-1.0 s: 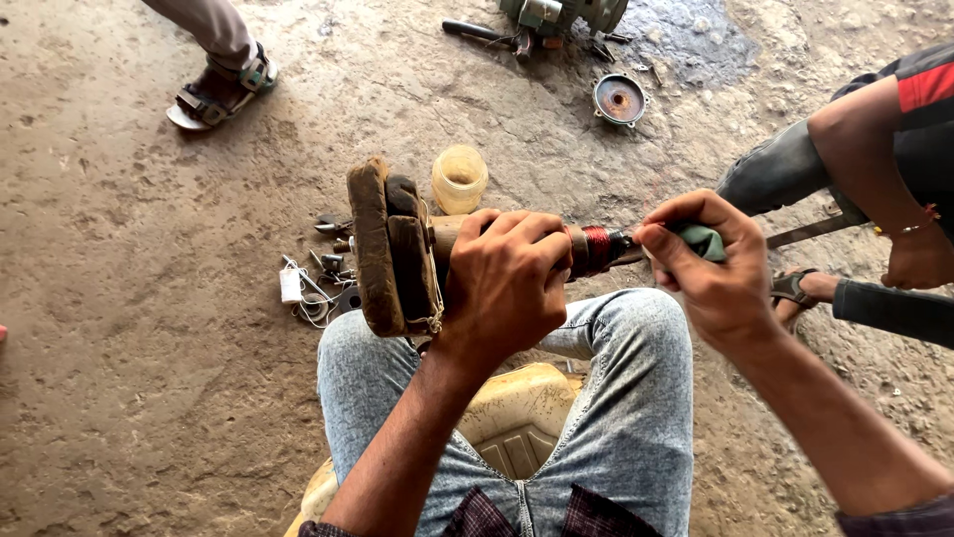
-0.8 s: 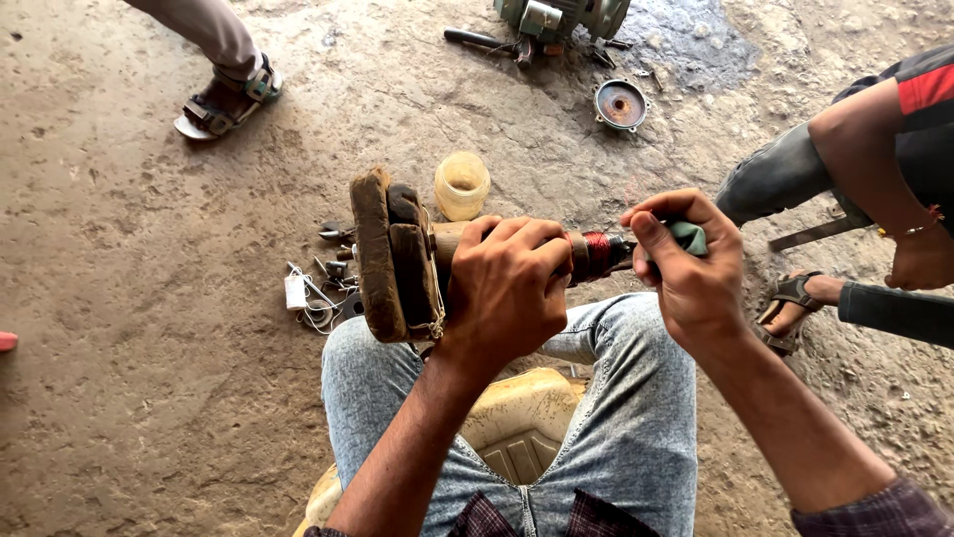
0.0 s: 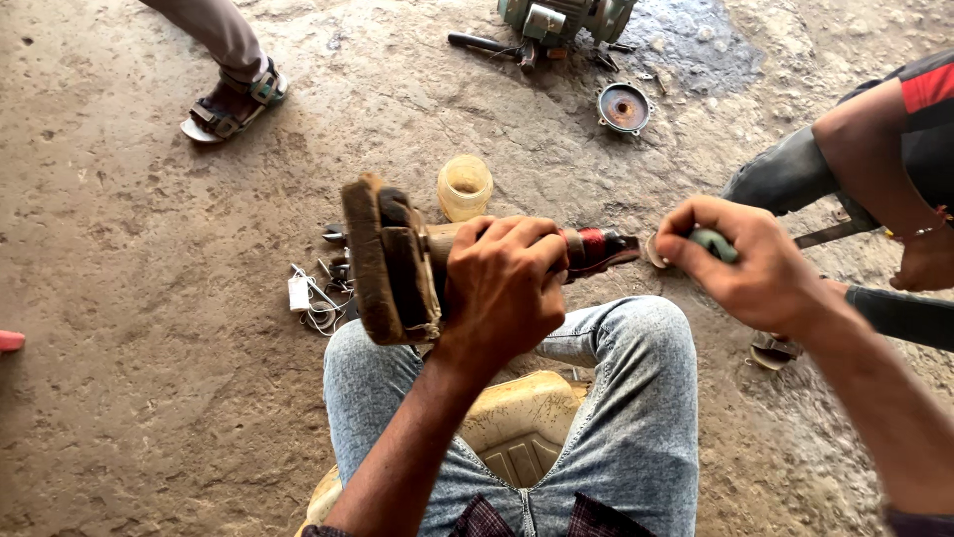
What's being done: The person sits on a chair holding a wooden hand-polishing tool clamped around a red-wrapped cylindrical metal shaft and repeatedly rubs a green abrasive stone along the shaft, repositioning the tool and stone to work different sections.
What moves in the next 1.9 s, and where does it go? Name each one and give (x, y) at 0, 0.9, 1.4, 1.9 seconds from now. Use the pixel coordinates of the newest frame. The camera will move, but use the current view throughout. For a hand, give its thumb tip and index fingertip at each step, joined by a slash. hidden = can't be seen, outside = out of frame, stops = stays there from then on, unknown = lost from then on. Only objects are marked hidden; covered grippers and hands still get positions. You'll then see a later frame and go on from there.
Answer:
green abrasive stone: (713, 245) (722, 299) (733, 323) (712, 184)
right hand: (657, 251)/(657, 252) (678, 301)/(673, 305) (693, 319)/(691, 332) (671, 193)/(677, 165)

